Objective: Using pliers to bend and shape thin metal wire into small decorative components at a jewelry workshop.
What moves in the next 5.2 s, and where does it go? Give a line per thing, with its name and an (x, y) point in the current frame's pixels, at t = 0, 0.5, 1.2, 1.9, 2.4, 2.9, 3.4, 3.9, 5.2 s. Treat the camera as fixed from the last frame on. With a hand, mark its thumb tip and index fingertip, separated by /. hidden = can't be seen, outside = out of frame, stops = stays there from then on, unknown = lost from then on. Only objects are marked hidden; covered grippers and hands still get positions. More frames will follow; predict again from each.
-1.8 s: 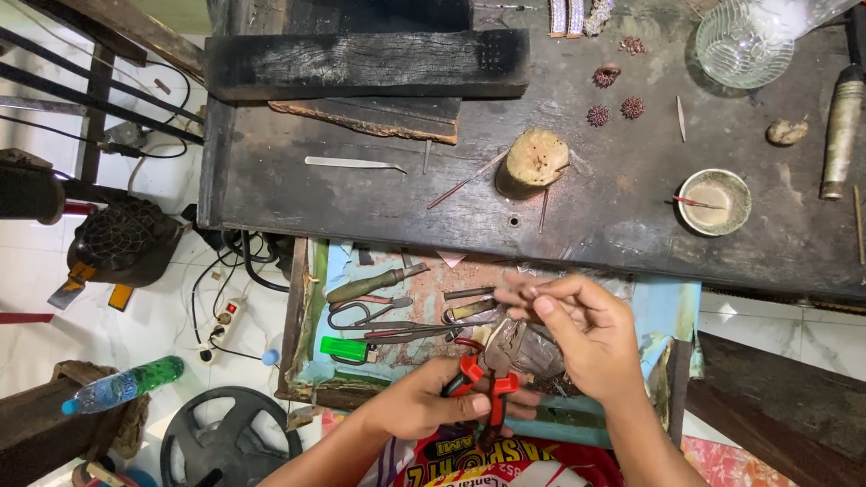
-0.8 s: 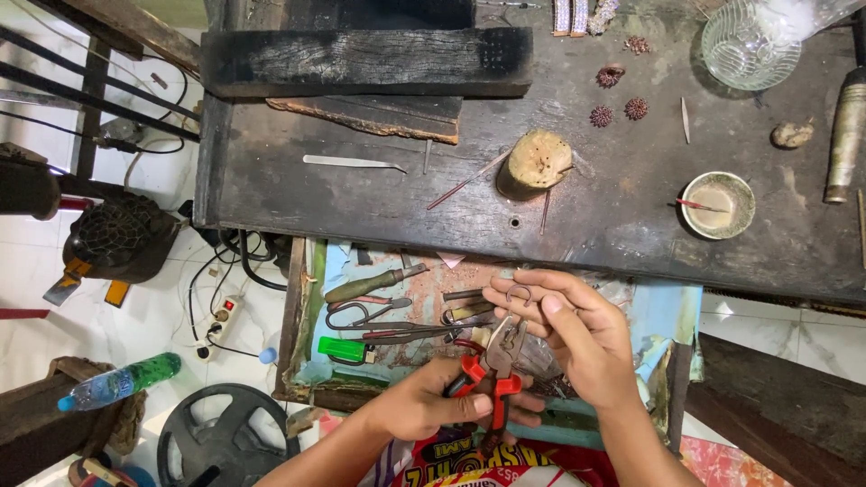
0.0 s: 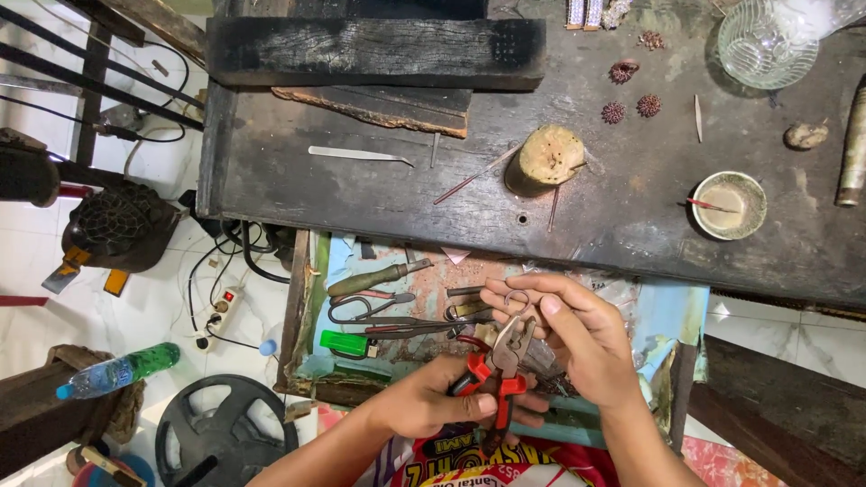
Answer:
red and black handled pliers: (498, 373) (496, 371) (495, 377) (490, 364) (490, 361) (488, 354) (481, 325) (480, 322) (493, 330)
small wire ring: (517, 302) (511, 304) (515, 306) (503, 301) (500, 299) (501, 294) (488, 268) (488, 265) (495, 262)
left hand: (493, 400)/(533, 384) (492, 396)/(532, 384) (490, 401)/(527, 395) (487, 386)/(525, 381) (490, 382)/(520, 380) (493, 377)/(506, 396) (488, 339)/(503, 354) (488, 336)/(497, 355) (503, 350)/(524, 352)
right hand: (545, 301)/(511, 285) (540, 302)/(503, 290) (542, 309)/(506, 277) (529, 304)/(498, 287) (526, 300)/(495, 284) (523, 298)/(492, 279) (499, 274)/(471, 262) (499, 269)/(468, 266) (715, 262)/(762, 230)

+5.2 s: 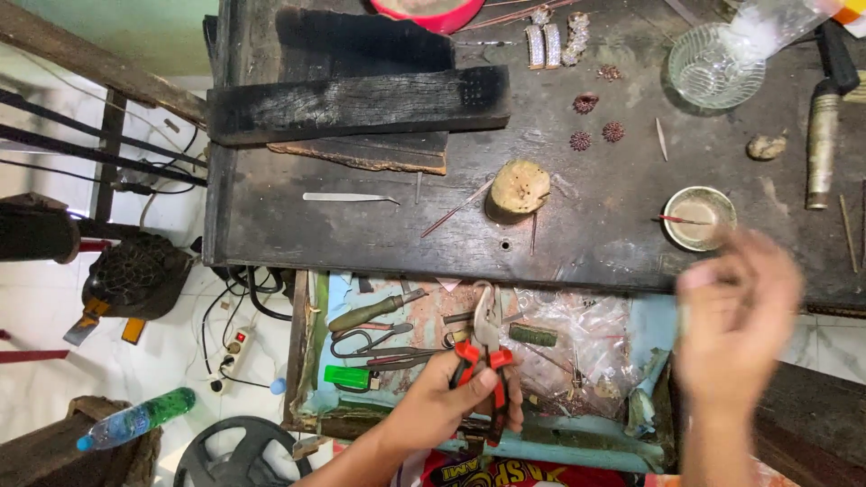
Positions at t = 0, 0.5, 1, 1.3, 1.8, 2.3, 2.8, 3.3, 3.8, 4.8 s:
red and black handled pliers: (484, 354) (485, 330) (484, 336) (485, 336) (485, 338) (508, 331) (515, 345) (522, 354) (526, 353) (520, 348)
small wire ring: (482, 288) (480, 282) (479, 276) (481, 276) (481, 279) (527, 264) (530, 290) (559, 304) (589, 249) (579, 263)
left hand: (493, 373)/(518, 373) (496, 346)/(519, 339) (498, 353)/(516, 347) (499, 355)/(518, 347) (496, 357)/(515, 348) (532, 357)/(543, 380) (533, 366)/(547, 379) (541, 372)/(558, 370) (544, 374)/(562, 373) (533, 368)/(555, 357)
right hand: (692, 273)/(730, 239) outside outside outside outside (555, 281)/(538, 241) (547, 288)/(535, 275) (557, 288)/(544, 284) (598, 256)/(592, 234) (589, 286)/(589, 235)

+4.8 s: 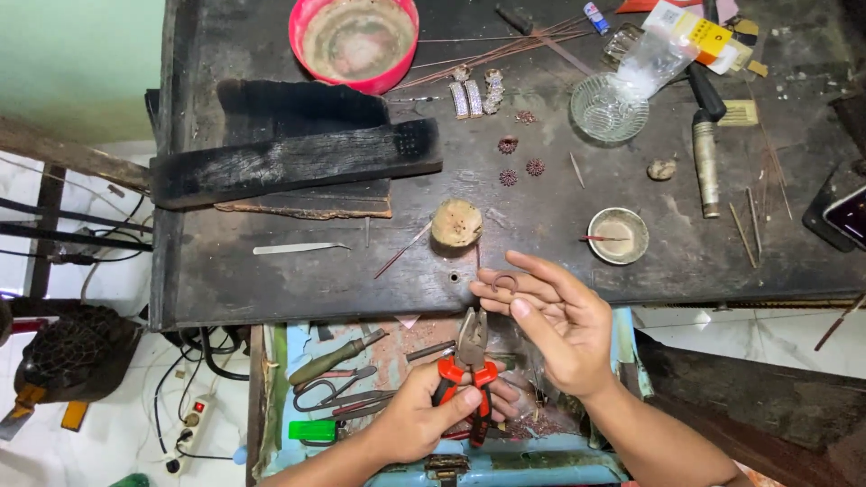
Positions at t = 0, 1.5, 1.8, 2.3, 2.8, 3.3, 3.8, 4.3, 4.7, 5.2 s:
small wire ring: (505, 284) hidden (519, 222) (497, 255) (477, 271) (463, 291) (462, 291) (467, 289) (470, 284) (477, 272)
left hand: (480, 388)/(502, 376) (492, 394)/(515, 396) (474, 387)/(497, 367) (469, 387)/(493, 367) (468, 390)/(500, 370) (467, 394)/(500, 374) (465, 395)/(498, 373) (469, 393)/(497, 382) (469, 393)/(495, 381) (471, 392)/(497, 389)
right hand: (515, 304)/(510, 258) (768, 219)/(790, 208) (520, 242)/(530, 211) (497, 271)/(498, 239) (484, 291)/(480, 250) (480, 301)/(466, 259) (481, 300)/(464, 263) (470, 299)/(480, 302) (468, 292)/(476, 278) (481, 288)/(471, 252)

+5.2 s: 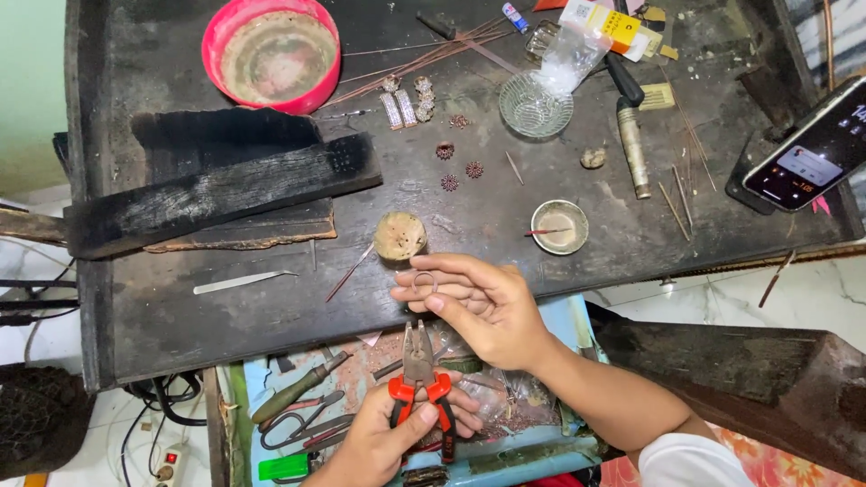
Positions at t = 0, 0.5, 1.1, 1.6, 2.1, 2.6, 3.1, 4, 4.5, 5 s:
small wire ring: (424, 284) (500, 213) (762, 179) (759, 176) (626, 215) (441, 269) (428, 280) (422, 295) (422, 302) (420, 307)
left hand: (436, 404)/(465, 396) (432, 408)/(461, 386) (439, 400)/(462, 378) (437, 399)/(463, 378) (439, 400)/(463, 378) (434, 400)/(459, 377) (436, 400)/(462, 379) stops
right hand: (429, 300)/(414, 265) (496, 222)/(499, 191) (748, 182)/(771, 180) (746, 172)/(762, 170) (579, 194)/(603, 166) (439, 288)/(436, 249) (431, 304)/(425, 261) (438, 313)/(422, 272) stops

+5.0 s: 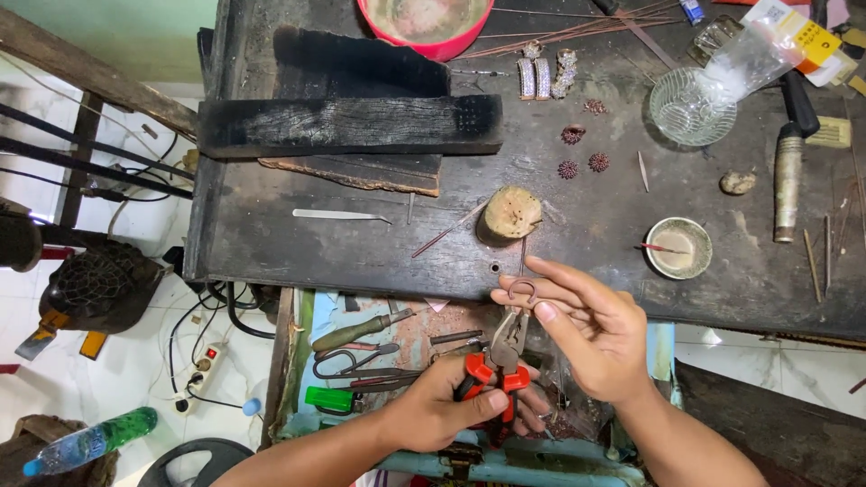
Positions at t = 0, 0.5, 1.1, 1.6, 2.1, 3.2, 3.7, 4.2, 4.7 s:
red and black handled pliers: (498, 372) (500, 375) (503, 376) (508, 372) (510, 366) (527, 318) stops
small wire ring: (521, 292) (523, 295) (530, 300) (526, 299) (527, 292) (539, 236) stops
left hand: (506, 393)/(537, 378) (506, 396)/(538, 381) (509, 399)/(544, 384) (515, 399)/(545, 384) (517, 391)/(549, 381) (539, 331)/(567, 346) (534, 328)/(556, 351) (535, 322)/(556, 349) (529, 316)/(550, 350)
right hand: (539, 307)/(529, 263) (536, 311)/(532, 284) (535, 295)/(531, 287) (532, 293)/(526, 288) (532, 285)/(527, 286) (545, 237)/(544, 231) (546, 237)/(546, 232) (549, 240)/(547, 229) (541, 249)/(552, 240)

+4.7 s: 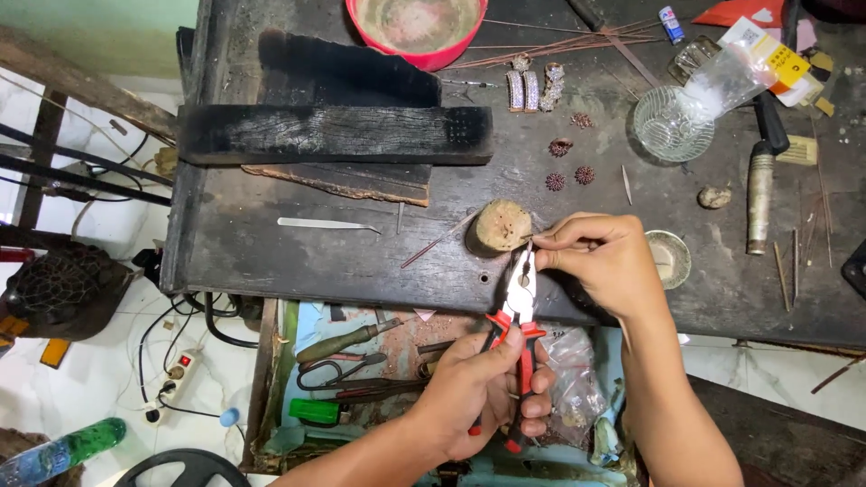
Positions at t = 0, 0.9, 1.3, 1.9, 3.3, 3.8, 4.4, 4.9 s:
red and black handled pliers: (517, 325) (519, 325) (524, 341) (540, 367) (529, 359) (530, 374) (552, 394) (535, 375)
small wire ring: (529, 242) (530, 242) (534, 256) (556, 274) (542, 275) (553, 292) (559, 273) (553, 261)
left hand: (521, 328)/(542, 362) (525, 328)/(550, 358) (532, 353)/(550, 379) (546, 389)/(579, 393) (538, 384)/(570, 388) (540, 388)/(554, 411) (555, 418)/(588, 430) (546, 401)/(582, 423)
right hand: (532, 260)/(542, 252) (536, 253)/(566, 254) (539, 256)/(538, 235) (560, 255)/(553, 264) (543, 270)/(542, 264) (550, 272)/(545, 287) (568, 258)/(555, 255) (561, 274)/(568, 257)

